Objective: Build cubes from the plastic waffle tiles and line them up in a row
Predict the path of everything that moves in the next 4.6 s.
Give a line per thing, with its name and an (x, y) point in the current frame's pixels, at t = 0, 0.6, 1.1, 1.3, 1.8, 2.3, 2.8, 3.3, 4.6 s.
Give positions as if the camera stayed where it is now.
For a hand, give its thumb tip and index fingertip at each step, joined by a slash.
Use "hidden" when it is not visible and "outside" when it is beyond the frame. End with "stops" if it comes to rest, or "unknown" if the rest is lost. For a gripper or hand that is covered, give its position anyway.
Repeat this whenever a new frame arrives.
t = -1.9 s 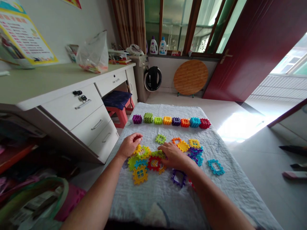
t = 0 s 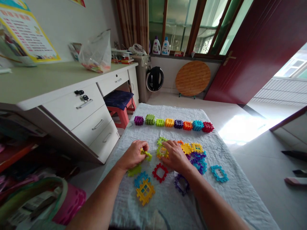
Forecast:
lime green tile with round hole: (147, 154) (156, 163) (155, 160) (151, 154) (152, 154) (152, 154) (152, 154) (151, 155) (151, 156)
lime green open square tile: (162, 151) (162, 150) (164, 150) (165, 149) (163, 149) (154, 154) (153, 152) (152, 154) (152, 155)
left hand: (146, 154)/(146, 153) (149, 164)/(152, 153) (156, 170)/(157, 156) (153, 157)/(155, 153) (149, 147)/(154, 141) (144, 141)/(146, 139) stops
right hand: (162, 157)/(160, 145) (163, 157)/(160, 145) (164, 155)/(162, 144) (164, 153)/(163, 142) (163, 155)/(159, 143) (153, 162)/(150, 149) (153, 160)/(151, 144) (151, 163)/(150, 146) (150, 165)/(149, 145)

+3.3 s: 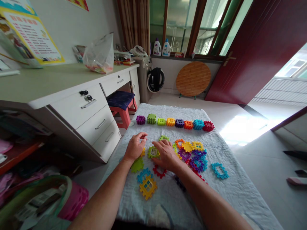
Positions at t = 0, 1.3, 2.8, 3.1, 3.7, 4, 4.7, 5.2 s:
lime green tile with round hole: (153, 153) (153, 154) (160, 120) stops
lime green open square tile: (154, 151) (154, 152) (161, 119) stops
left hand: (145, 139)/(147, 135) (146, 138)/(148, 135) (143, 138)/(144, 136) (143, 138)/(145, 136) (143, 138)/(144, 136) (143, 138)/(143, 136) (140, 133)/(142, 134) (139, 132)/(141, 134)
right hand: (153, 160)/(152, 144) (153, 162)/(151, 143) (161, 124)/(159, 113) (161, 124)/(161, 110) (172, 141)/(168, 134) (177, 141)/(170, 137) (162, 158)/(156, 154) (138, 169)/(140, 166)

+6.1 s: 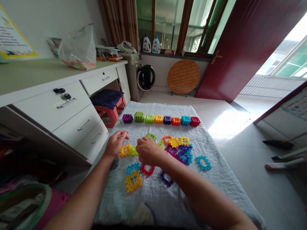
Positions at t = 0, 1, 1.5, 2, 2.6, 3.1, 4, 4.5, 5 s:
solid yellow tile: (174, 142) (174, 139) (183, 135) (185, 139) (186, 136) (185, 139) (186, 138) stops
left hand: (126, 132)/(128, 133) (132, 138)/(132, 136) stops
right hand: (139, 156)/(139, 154) (179, 144)/(174, 136) (183, 134)/(183, 128) (186, 136)/(185, 132) (185, 140)/(185, 130) (188, 144)/(183, 132) (185, 142)/(184, 130) (187, 143)/(184, 131) (185, 140)/(184, 128)

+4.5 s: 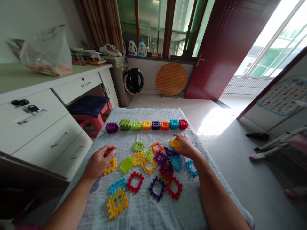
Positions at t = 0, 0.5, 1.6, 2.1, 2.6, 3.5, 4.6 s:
solid yellow tile: (175, 144) (175, 141) (147, 122) stops
yellow window tile: (175, 146) (175, 143) (147, 124) (146, 125) (145, 125) hidden hidden
dark purple square frame tile: (166, 165) (166, 165) (166, 165) (166, 165) (166, 165) (166, 165) (171, 147)
right hand: (176, 148)/(173, 135) (174, 145)/(172, 133) (148, 126)/(146, 114) (146, 128)/(145, 116) (146, 127)/(144, 116) (170, 152)/(165, 143) (175, 150)/(170, 146)

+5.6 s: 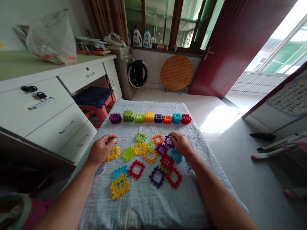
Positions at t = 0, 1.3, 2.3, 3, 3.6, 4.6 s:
dark purple square frame tile: (157, 176) (170, 139) (164, 146) (171, 141) (171, 139) (170, 137)
dark purple square frame tile: (169, 141) (169, 141) (164, 148) (171, 142) (171, 141) (170, 139)
right hand: (171, 137)/(168, 137) (168, 142)/(167, 140) (165, 151)/(162, 140) (172, 146)/(172, 138) (173, 145)/(172, 137) (170, 143)/(171, 132)

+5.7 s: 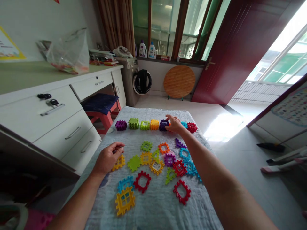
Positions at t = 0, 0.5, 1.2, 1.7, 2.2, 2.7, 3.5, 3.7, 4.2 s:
dark purple triangle tile: (179, 144) (179, 144) (179, 144) (180, 144) (176, 142) (175, 143) (171, 125) (166, 122) (164, 123)
right hand: (167, 127)/(165, 117) (165, 128)/(164, 118) (179, 132)/(178, 124) (180, 147)/(178, 144) (180, 144)/(177, 138) (180, 146)/(180, 144) (175, 130)/(175, 129) (169, 125)/(169, 126) (167, 123)/(168, 126)

